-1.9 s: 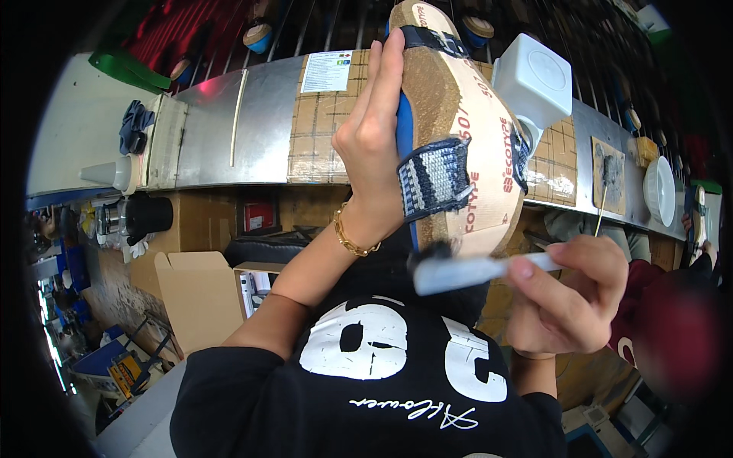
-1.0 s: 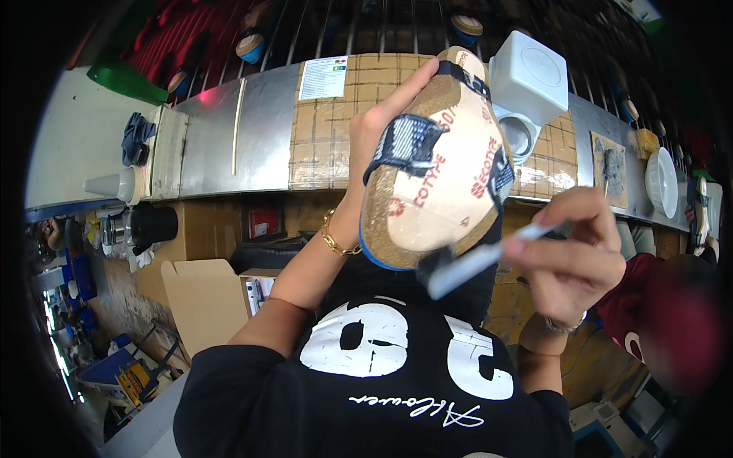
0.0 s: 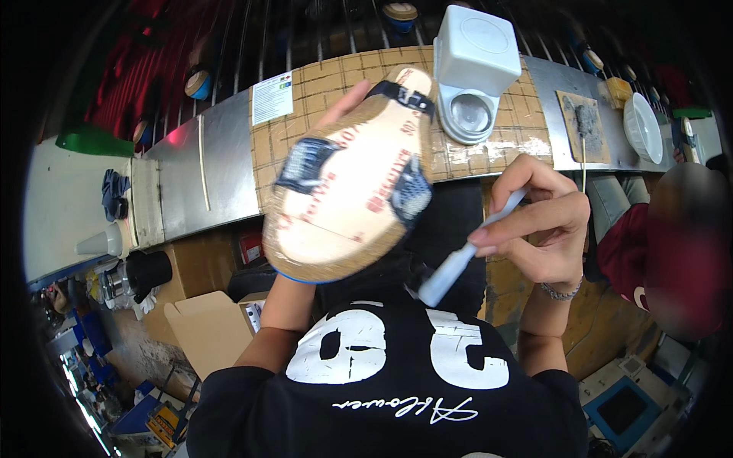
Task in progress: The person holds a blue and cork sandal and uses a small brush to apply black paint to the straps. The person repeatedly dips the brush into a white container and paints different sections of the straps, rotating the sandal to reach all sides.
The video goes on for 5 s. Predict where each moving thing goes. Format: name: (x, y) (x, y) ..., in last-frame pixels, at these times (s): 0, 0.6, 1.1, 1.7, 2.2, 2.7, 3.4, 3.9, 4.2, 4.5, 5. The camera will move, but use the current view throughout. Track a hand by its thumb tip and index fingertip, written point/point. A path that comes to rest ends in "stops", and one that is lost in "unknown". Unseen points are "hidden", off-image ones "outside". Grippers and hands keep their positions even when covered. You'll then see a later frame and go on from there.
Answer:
blue and cork sandal: (349, 183) (310, 166) (372, 163) (440, 172) (438, 174) (437, 167) (411, 153) (407, 149) (419, 164) (418, 172) (406, 171)
small white-handled brush: (467, 252) (487, 120) (517, 105) (488, 106) (499, 146) (493, 200) (468, 130) (469, 127) (473, 113) (468, 123) (462, 175)
left hand: (387, 152)/(360, 88) (224, 126)/(341, 86) (292, 111)/(371, 98) (350, 150)/(449, 151) (346, 159)/(450, 166) (320, 132)/(455, 133) (307, 107)/(435, 89) (320, 117)/(429, 104) (313, 99)/(426, 78) (309, 86)/(442, 79) (276, 88)/(436, 75)
right hand: (484, 244)/(485, 222) (507, 124)/(507, 119) (533, 120)/(537, 104) (513, 125)/(526, 99) (523, 154)/(537, 126) (518, 178)/(524, 147) (499, 162)/(510, 135) (520, 159)/(530, 136) (494, 122)/(500, 96) (493, 127)/(494, 101) (490, 176)/(484, 150)

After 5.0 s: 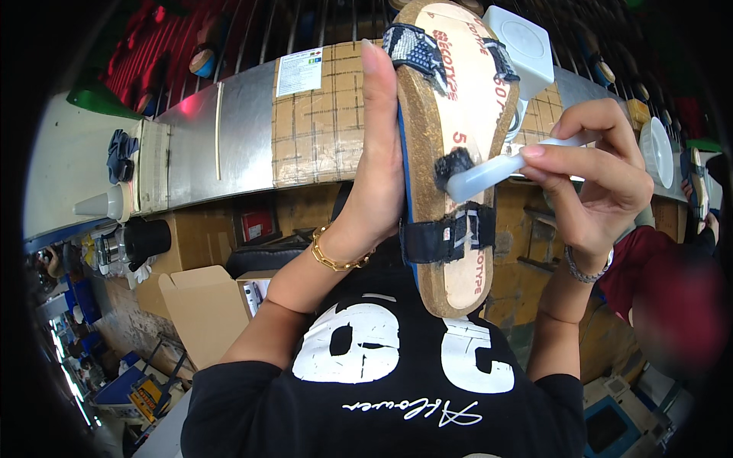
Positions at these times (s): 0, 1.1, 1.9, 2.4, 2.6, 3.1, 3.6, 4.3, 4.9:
blue and cork sandal: (452, 155) (429, 145) (372, 112) (384, 116) (395, 124) (431, 146) (435, 156) (418, 135) (263, 24)
small white-handled brush: (502, 168) (493, 204) (468, 231) (472, 252) (473, 253) (478, 259) (477, 249) (470, 130) (542, 119)
left hand: (338, 46)/(487, 69) (295, 53)/(434, 41) (232, 80)/(330, 17) (270, 41)/(381, 22) (300, 29)/(407, 30) (374, 28)/(460, 54) (386, 36)/(463, 61) (334, 32)/(440, 49) (233, 22)/(277, 16)
right hand: (526, 173)/(529, 146) (525, 186)/(520, 156) (501, 224)/(498, 204) (487, 240)/(484, 219) (491, 238)/(491, 217) (491, 236)/(493, 217) (491, 238)/(491, 220) (505, 138)/(504, 119) (548, 136)/(550, 127)

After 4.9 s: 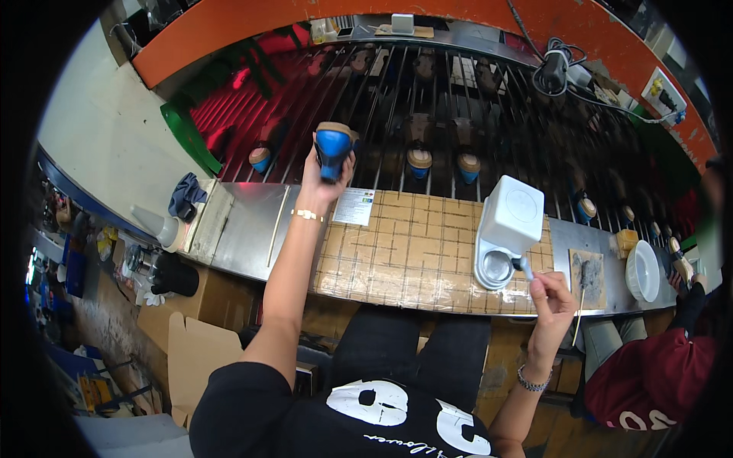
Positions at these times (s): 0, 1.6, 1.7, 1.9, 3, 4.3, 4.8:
blue and cork sandal: (333, 149) hidden hidden (326, 169) stops
blue and cork sandal: (419, 158) (371, 237) (368, 236) (366, 269) (472, 307) (469, 299) (466, 295)
small white-handled brush: (527, 269) (509, 273) (509, 273) (512, 279) (524, 260) (523, 285) (511, 282)
left hand: (312, 137)/(345, 146) (365, 269)/(337, 157) (365, 273)/(333, 161) (413, 272)/(353, 205) (448, 288)/(451, 241) (445, 285)/(436, 235) (448, 278)/(437, 233)
right hand: (530, 282)/(532, 275) (522, 281)/(523, 273) (521, 282)/(522, 275) (520, 283)/(515, 285) (543, 276)/(550, 262) (532, 294)/(539, 275) (534, 299)/(541, 282)

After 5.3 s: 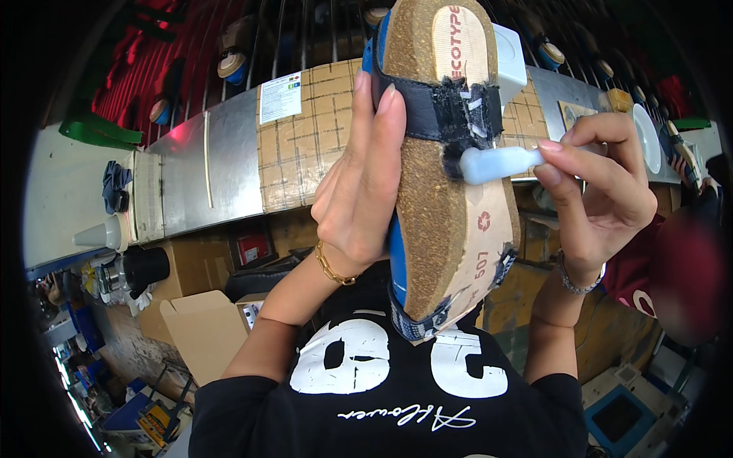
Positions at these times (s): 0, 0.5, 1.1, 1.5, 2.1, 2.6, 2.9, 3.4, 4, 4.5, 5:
blue and cork sandal: (447, 172) (438, 175) (440, 181) (436, 171) (415, 142) (421, 150) (417, 155) (403, 141) (392, 154) (374, 165) (368, 172)
small white-handled brush: (515, 161) (504, 229) (485, 262) (526, 183) (476, 200) (479, 202) (483, 251) (439, 275) (441, 231) (456, 222) (467, 215)
left hand: (421, 167)/(395, 91) (423, 145)/(392, 71) (421, 129)/(377, 64) (439, 134)/(369, 58) (401, 104)/(327, 41) (397, 103)/(339, 37) (397, 112)/(342, 41) (390, 111)/(318, 45) (381, 121)/(344, 62) (387, 129)/(353, 68) (369, 125)/(349, 68)
right hand: (535, 168)/(542, 138) (521, 231)/(528, 203) (509, 263)/(512, 242) (533, 187)/(536, 148) (500, 209)/(503, 179) (495, 203)/(507, 179) (511, 243)/(508, 212) (471, 271)/(457, 265) (467, 241)/(463, 223) (472, 227)/(475, 200) (478, 209)/(483, 188)

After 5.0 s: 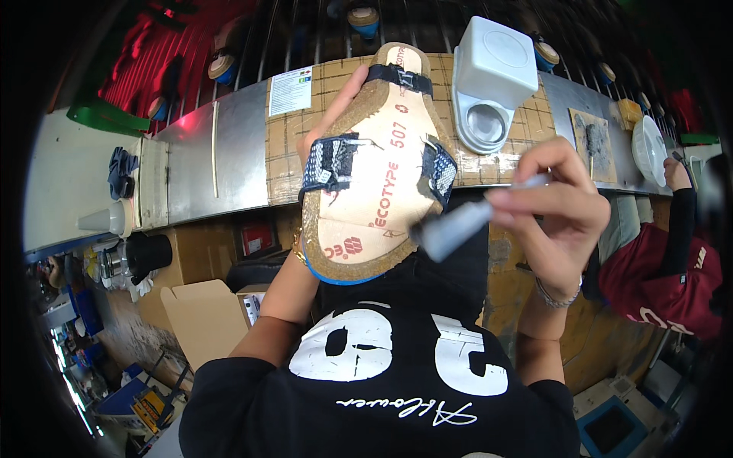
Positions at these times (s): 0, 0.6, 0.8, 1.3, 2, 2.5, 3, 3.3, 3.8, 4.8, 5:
blue and cork sandal: (376, 169) (345, 126) (330, 149) (395, 161) (470, 176) (470, 179) (465, 177) (434, 162) (443, 155) (447, 181) (442, 177)
small white-handled brush: (472, 218) (511, 132) (501, 132) (532, 117) (525, 118) (534, 164) (521, 186) (490, 155) (497, 123) (495, 144) (488, 163)
left hand: (379, 123)/(362, 65) (224, 132)/(328, 66) (255, 102)/(379, 86) (328, 100)/(396, 99) (387, 133)/(488, 156) (389, 124)/(493, 154) (330, 96)/(492, 110) (326, 73)/(459, 88) (345, 84)/(457, 81) (353, 66)/(476, 88) (336, 66)/(471, 77)
right hand: (484, 212)/(489, 191) (528, 140)/(528, 134) (519, 138)/(518, 134) (547, 133)/(548, 121) (547, 144)/(569, 123) (561, 172)/(575, 150) (545, 171)/(551, 141) (510, 163)/(519, 136) (531, 162)/(547, 142) (517, 150)/(522, 124) (513, 167)/(517, 145)

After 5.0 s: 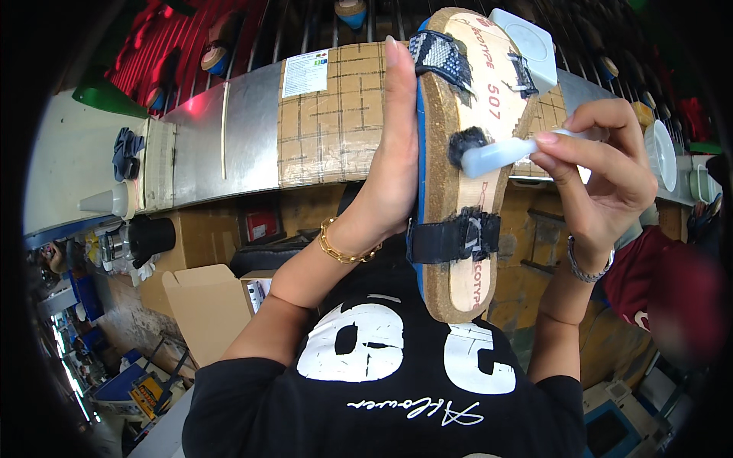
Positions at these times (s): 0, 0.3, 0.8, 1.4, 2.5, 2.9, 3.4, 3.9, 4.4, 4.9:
blue and cork sandal: (467, 160) (459, 156) (449, 156) (438, 155) (372, 118) (380, 123) (404, 140) (427, 159) (423, 160) (400, 131)
small white-handled brush: (512, 150) (501, 190) (495, 204) (489, 263) (473, 224) (472, 256) (465, 272) (470, 259) (464, 240) (460, 234)
left hand: (366, 40)/(496, 64) (339, 45)/(483, 60) (335, 25)/(477, 44) (300, 67)/(443, 32) (216, 99)/(279, 34) (244, 63)/(316, 27) (293, 37)/(413, 28) (376, 36)/(464, 64) (368, 41)/(453, 64) (308, 29)/(416, 37)
right hand: (535, 156)/(542, 133) (528, 192)/(530, 167) (526, 208)/(524, 179) (530, 256)/(513, 233) (495, 234)/(500, 208) (505, 240)/(496, 224) (488, 245)/(484, 239) (486, 252)/(485, 227) (482, 235)/(479, 213) (487, 236)/(489, 200)

